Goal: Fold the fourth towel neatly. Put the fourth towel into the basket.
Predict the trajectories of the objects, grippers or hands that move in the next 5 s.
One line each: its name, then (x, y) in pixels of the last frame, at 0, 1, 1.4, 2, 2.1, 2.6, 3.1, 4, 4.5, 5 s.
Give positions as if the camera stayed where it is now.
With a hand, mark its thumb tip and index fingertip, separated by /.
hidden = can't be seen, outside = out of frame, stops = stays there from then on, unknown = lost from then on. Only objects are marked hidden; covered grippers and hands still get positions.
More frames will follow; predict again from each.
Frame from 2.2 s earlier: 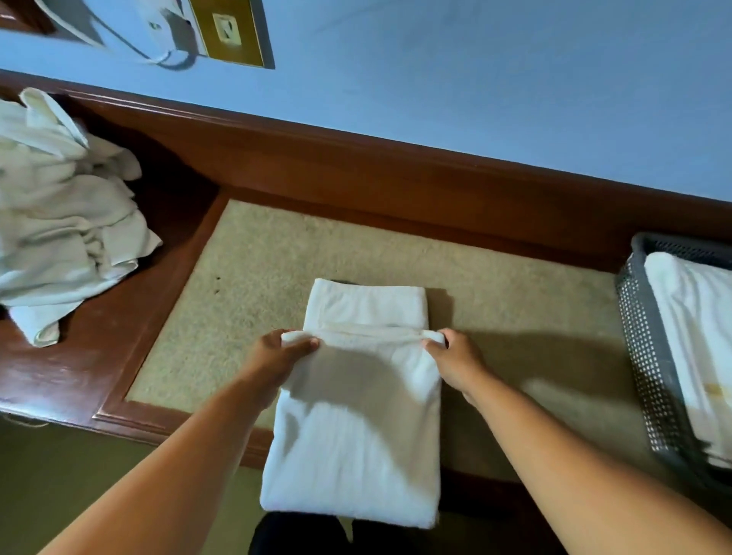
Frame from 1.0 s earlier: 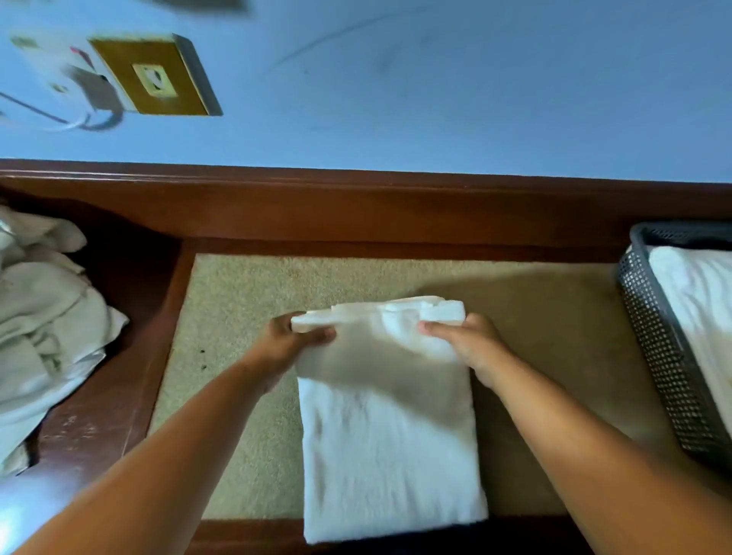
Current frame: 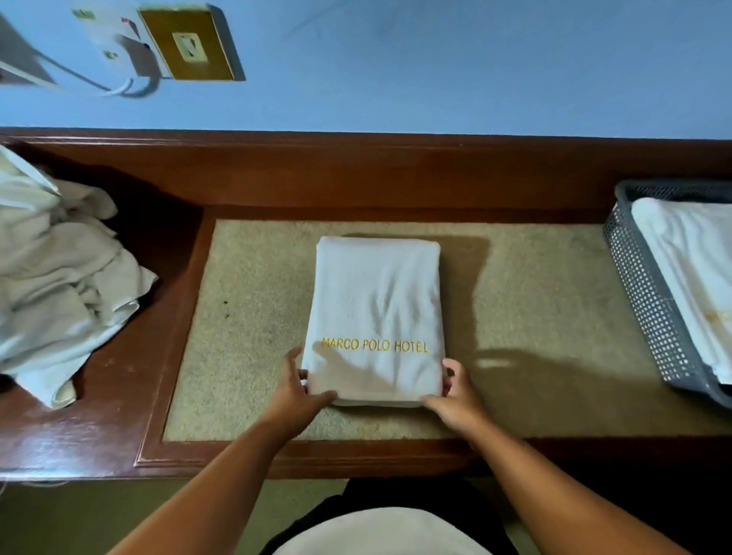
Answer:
white towel with gold hotel lettering: (376, 320) (376, 320) (375, 322) (375, 327) (373, 324) (553, 296) outside outside stops
left hand: (332, 393)/(308, 350) (307, 376)/(297, 380) (321, 385)/(309, 389) (335, 315)/(328, 322) (339, 305)/(334, 306) (517, 256)/(519, 252) outside/(717, 268) outside/(731, 234) outside outside
right hand: (418, 403)/(437, 366) (437, 375)/(450, 382) (420, 375)/(431, 381) (405, 324)/(421, 322) (408, 320)/(419, 312) (619, 294)/(623, 275) outside outside outside outside

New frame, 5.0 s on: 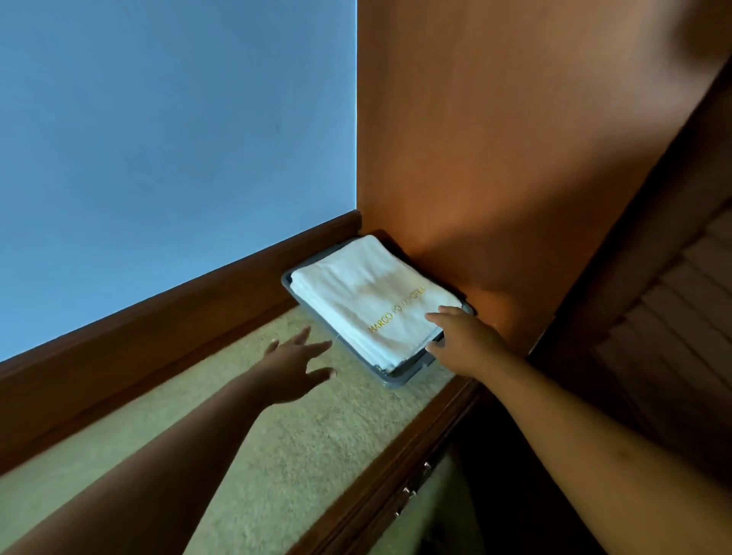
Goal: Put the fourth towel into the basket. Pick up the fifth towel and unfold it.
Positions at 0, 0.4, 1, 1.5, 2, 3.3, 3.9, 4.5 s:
left hand: (335, 371)/(332, 339) (303, 380)/(300, 327) outside unknown
right hand: (427, 341)/(426, 310) (407, 337)/(403, 308) outside unknown

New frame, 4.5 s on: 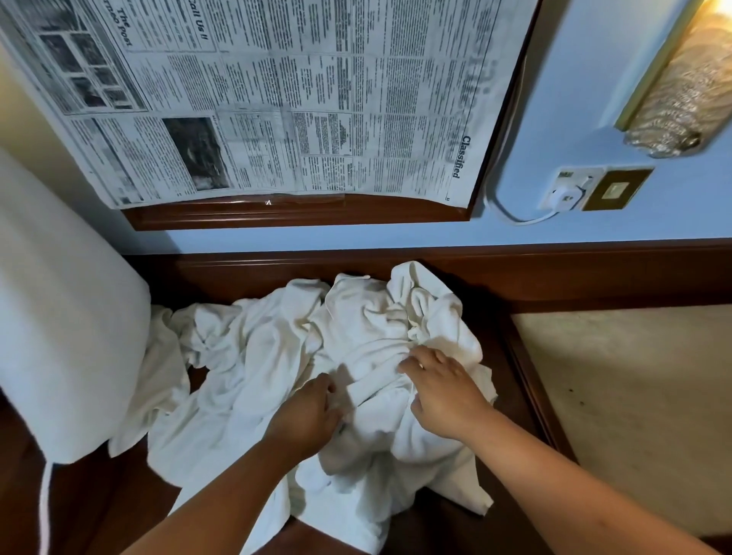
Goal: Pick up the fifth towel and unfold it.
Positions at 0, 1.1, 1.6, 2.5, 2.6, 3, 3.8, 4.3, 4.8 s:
white towel with gold hotel lettering: (383, 406) (388, 417) (391, 418) (501, 410) (535, 420) (633, 367) (576, 271) outside hidden
left hand: (340, 407)/(335, 391) (344, 417)/(340, 425) (356, 504)/(351, 483) (456, 344)/(471, 344) (512, 307)/(523, 309) (654, 224)/(635, 245) (627, 7)/(595, 5) outside unknown
right hand: (418, 403)/(407, 376) (401, 444)/(393, 405) (412, 502)/(406, 484) (594, 325)/(585, 310) (606, 334)/(597, 288) (684, 183)/(667, 195) (676, 25)/(679, 78) unknown

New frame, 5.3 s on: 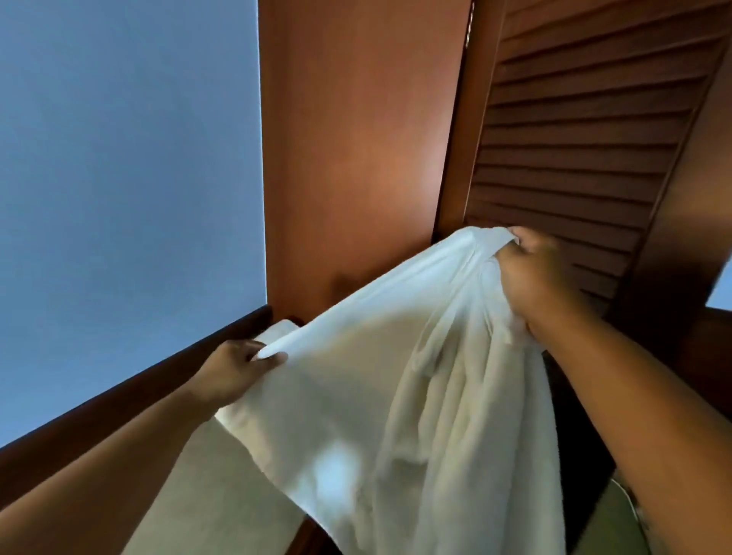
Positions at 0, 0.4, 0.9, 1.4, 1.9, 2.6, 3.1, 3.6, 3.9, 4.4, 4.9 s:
white towel with gold hotel lettering: (423, 400) (408, 412) (493, 501) outside outside outside outside outside outside (399, 482) (470, 428)
left hand: (289, 354)/(281, 371) (369, 297)/(356, 324) (392, 409)/(398, 410) (480, 451)/(468, 489) (334, 445)/(346, 463) (216, 452)/(228, 460) (150, 489)/(163, 481) (262, 507)/(241, 437) (270, 506)/(275, 461) (313, 320)/(298, 305) (378, 292)/(382, 295)
right hand: (505, 240)/(486, 231) (440, 334)/(437, 340) (445, 382)/(441, 383) (451, 397)/(450, 405) (353, 541)/(355, 506) (267, 495)/(271, 504) outside (304, 435)/(276, 449) (360, 410)/(308, 423) (392, 303)/(409, 341) (454, 292)/(454, 312)

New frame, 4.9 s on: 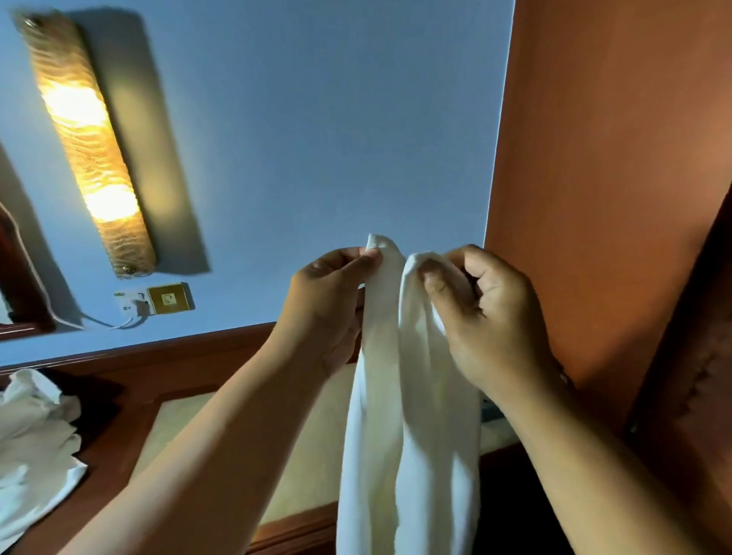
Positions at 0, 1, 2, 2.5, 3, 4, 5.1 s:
white towel with gold hotel lettering: (409, 418) (446, 444) (386, 503) (377, 513) (351, 502) (382, 543) outside
left hand: (377, 255)/(385, 260) (435, 308)/(439, 317) (393, 360)/(393, 358) (325, 348)/(322, 354) (344, 361)/(341, 368) (290, 359)/(283, 371) (415, 470)/(411, 495)
right hand: (429, 268)/(438, 294) (451, 325)/(447, 337) (408, 430)/(395, 428) (447, 542)/outside outside (504, 520)/(525, 552) (491, 418)/(486, 409)

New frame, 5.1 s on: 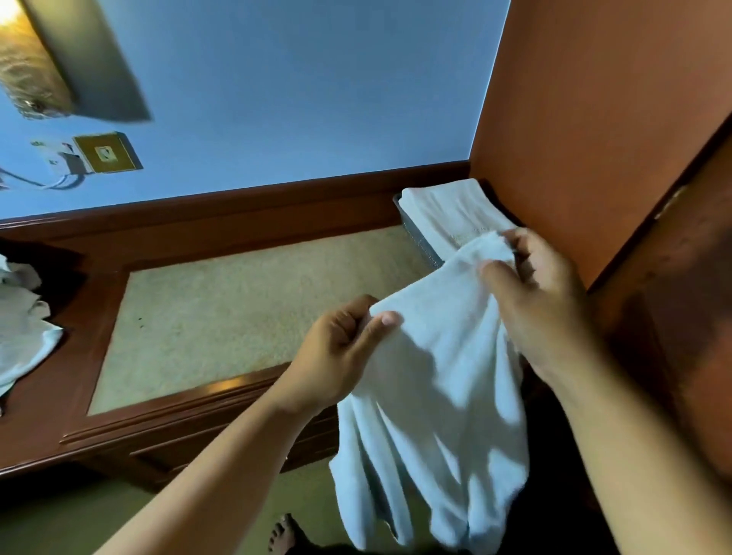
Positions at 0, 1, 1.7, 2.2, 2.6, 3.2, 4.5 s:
white towel with gold hotel lettering: (435, 395) (391, 429) (325, 433) (255, 406) (214, 374) (252, 405) (261, 281)
left hand: (393, 314)/(388, 338) (334, 385)/(328, 397) (251, 437)/(230, 438) (139, 369)/(125, 370) (22, 345)/(5, 352) (7, 418)/outside (133, 236)/(149, 232)
right hand: (481, 262)/(476, 254) (428, 302)/(434, 311) (353, 337)/(340, 338) (376, 281)/(391, 280) (392, 265)/(410, 260) (408, 321)/(424, 317) (333, 203)/(342, 200)

